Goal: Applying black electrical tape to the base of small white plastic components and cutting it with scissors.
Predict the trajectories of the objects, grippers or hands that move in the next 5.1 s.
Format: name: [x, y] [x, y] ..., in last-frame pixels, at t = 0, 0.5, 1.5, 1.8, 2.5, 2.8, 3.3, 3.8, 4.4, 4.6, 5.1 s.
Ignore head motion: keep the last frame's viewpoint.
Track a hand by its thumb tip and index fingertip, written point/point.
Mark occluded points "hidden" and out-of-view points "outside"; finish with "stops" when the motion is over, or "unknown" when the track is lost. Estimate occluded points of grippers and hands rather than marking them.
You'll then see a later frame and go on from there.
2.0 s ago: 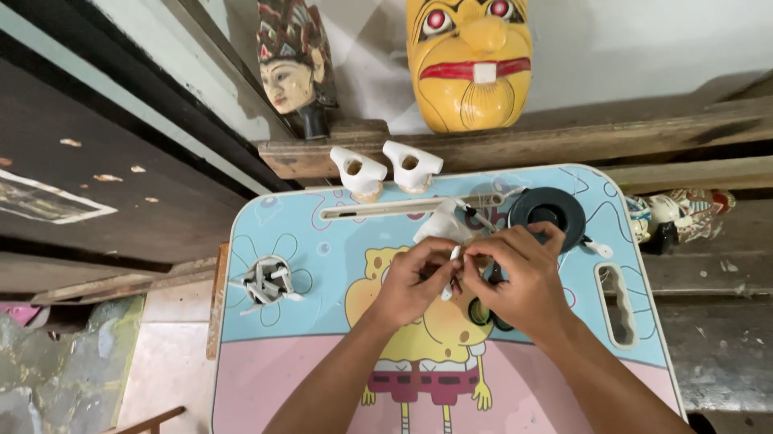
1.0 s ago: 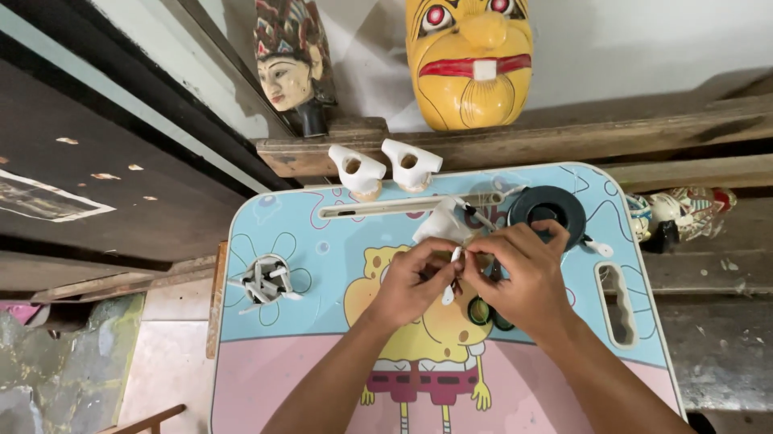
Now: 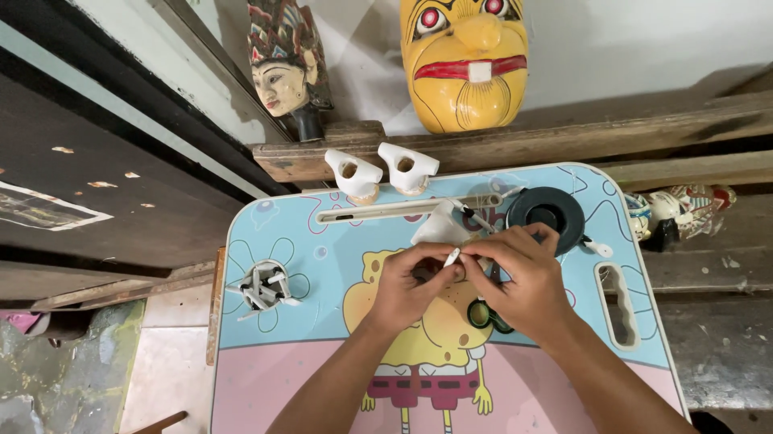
white puppet torso with tan base: [440, 225] [440, 225] [440, 225] [440, 225] [440, 225] [441, 225] [441, 232] [426, 237] [430, 234] [432, 233] [437, 235]
small white puppet arm with black band: [447, 263] [444, 263] [445, 267] [435, 256] [428, 251] [425, 253] [404, 246] [415, 261] [437, 262] [440, 261] [454, 261]
left hand: [460, 272]/[458, 252] [460, 269]/[459, 252] [451, 267]/[451, 259] [435, 255]/[439, 251] [423, 245]/[433, 247] [418, 243]/[427, 248] [393, 236]/[403, 238] [409, 248]/[418, 250] [431, 260]/[435, 254] [433, 260]/[437, 254] [426, 265]/[426, 233]
right hand: [465, 250]/[465, 253] [462, 261]/[461, 250] [456, 264]/[454, 259] [458, 253]/[456, 252] [463, 255]/[459, 248] [453, 267]/[453, 233] [461, 263]/[467, 232] [447, 268]/[453, 240] [438, 282]/[438, 254] [441, 277]/[441, 252] [468, 263]/[467, 247]

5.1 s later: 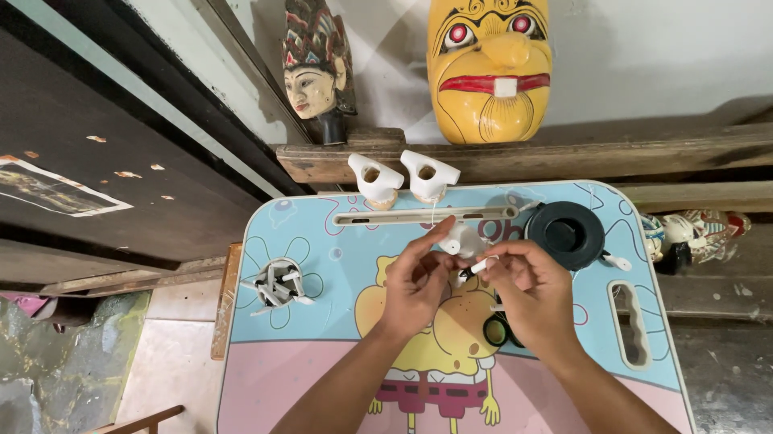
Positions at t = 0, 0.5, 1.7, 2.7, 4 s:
white puppet torso with tan base: [460, 241] [462, 252] [466, 269] stops
small white puppet arm with black band: [475, 269] [482, 277] [497, 258] [498, 259] [490, 266]
left hand: [445, 271]/[449, 239] [460, 262]/[459, 247] [467, 272]/[461, 265] [465, 271]/[460, 263] [463, 273]/[469, 257]
right hand: [489, 271]/[488, 255] [496, 258]/[492, 252] [500, 259]/[498, 264] [495, 264]/[491, 271] [488, 269]/[481, 271]

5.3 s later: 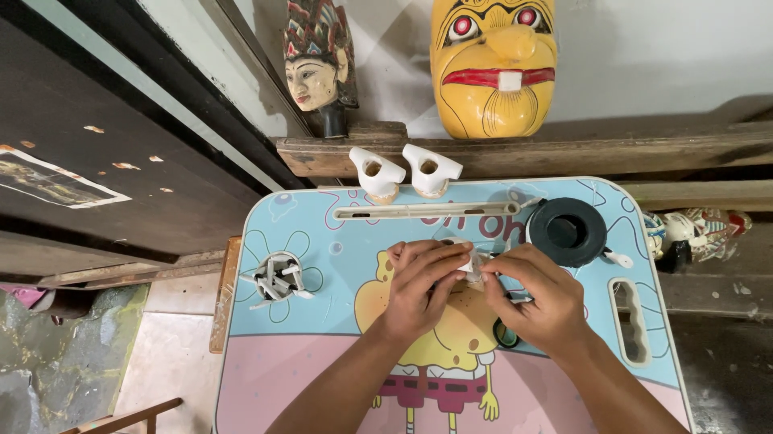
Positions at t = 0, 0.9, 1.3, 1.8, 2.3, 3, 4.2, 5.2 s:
left hand: [464, 268]/[472, 252] [467, 272]/[474, 260] [470, 275]/[476, 265] [466, 268]/[464, 258] [469, 270]/[466, 262] [473, 275]/[460, 266] [448, 247]/[450, 227] [470, 264]/[472, 255]
right hand: [489, 266]/[488, 270] [489, 268]/[488, 271] [489, 267]/[488, 270] [483, 267]/[489, 256] [481, 269]/[484, 262] [488, 279]/[482, 259] [495, 263]/[494, 245] [488, 268]/[477, 256]

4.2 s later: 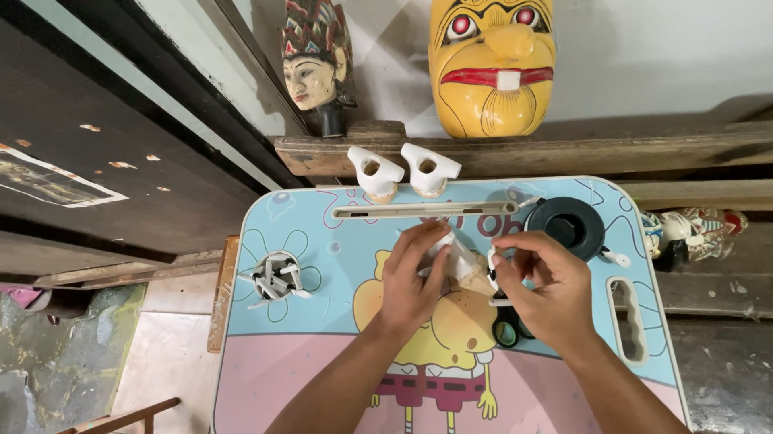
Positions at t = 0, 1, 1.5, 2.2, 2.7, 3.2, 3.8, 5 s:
small white puppet arm with black band: [493, 268] [485, 269] [481, 271] [482, 269] [486, 267] [492, 267] [506, 275] [507, 279]
left hand: [447, 246]/[450, 227] [469, 263]/[471, 255] [470, 261]/[469, 259] [464, 271]/[462, 265] [464, 273]/[460, 266] [464, 274]/[461, 267] [465, 274]/[462, 275] [458, 264]/[456, 254]
right hand: [494, 262]/[493, 244] [487, 267]/[476, 255] [479, 267]/[472, 259] [482, 278]/[474, 257] [485, 275]/[477, 253] [488, 275]/[480, 256] [488, 273]/[481, 255] [486, 261]/[482, 263]

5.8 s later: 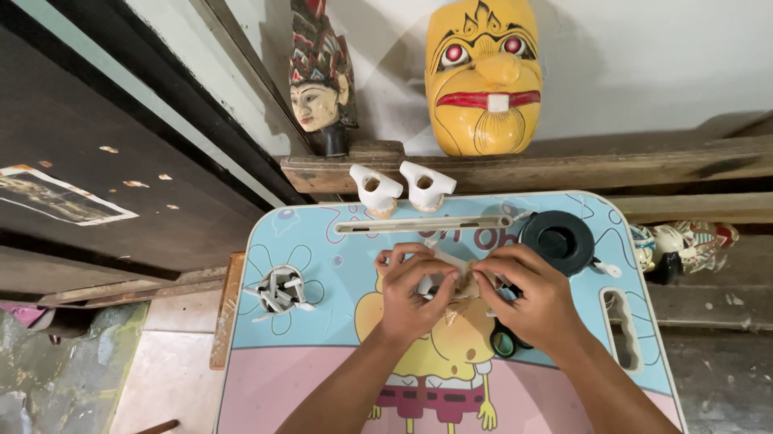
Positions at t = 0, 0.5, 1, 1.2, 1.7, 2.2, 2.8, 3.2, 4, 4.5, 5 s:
left hand: [459, 270]/[455, 271] [459, 269]/[457, 271] [460, 269]/[460, 269] [460, 270]/[461, 270] [465, 274]/[464, 275] [470, 284]/[467, 281] [467, 283]/[462, 284] [462, 280]/[459, 279] [457, 274]/[453, 276] [453, 270]/[455, 263] [461, 273]/[458, 267]

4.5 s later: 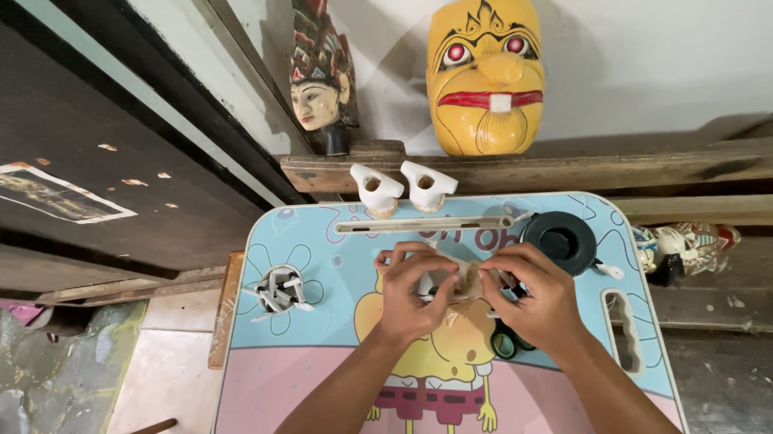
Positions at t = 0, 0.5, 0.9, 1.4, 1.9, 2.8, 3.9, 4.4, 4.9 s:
small white puppet arm with black band: [510, 287] [509, 287] [509, 285] [507, 284] [506, 284] [505, 289] [509, 279] [513, 276] [531, 269]
left hand: [456, 272]/[457, 265] [463, 275]/[460, 268] [465, 274]/[462, 272] [459, 272]/[457, 276] [455, 269]/[446, 269] [462, 273]/[450, 273] [433, 297]/[447, 320] [368, 286]/[385, 269] [397, 318]/[402, 314]
right hand: [483, 269]/[485, 270] [485, 269]/[485, 273] [482, 270]/[484, 271] [482, 269]/[482, 272] [478, 270]/[477, 269] [475, 272]/[475, 273] [483, 260]/[481, 261] [484, 258]/[483, 259] [505, 251]/[502, 252]

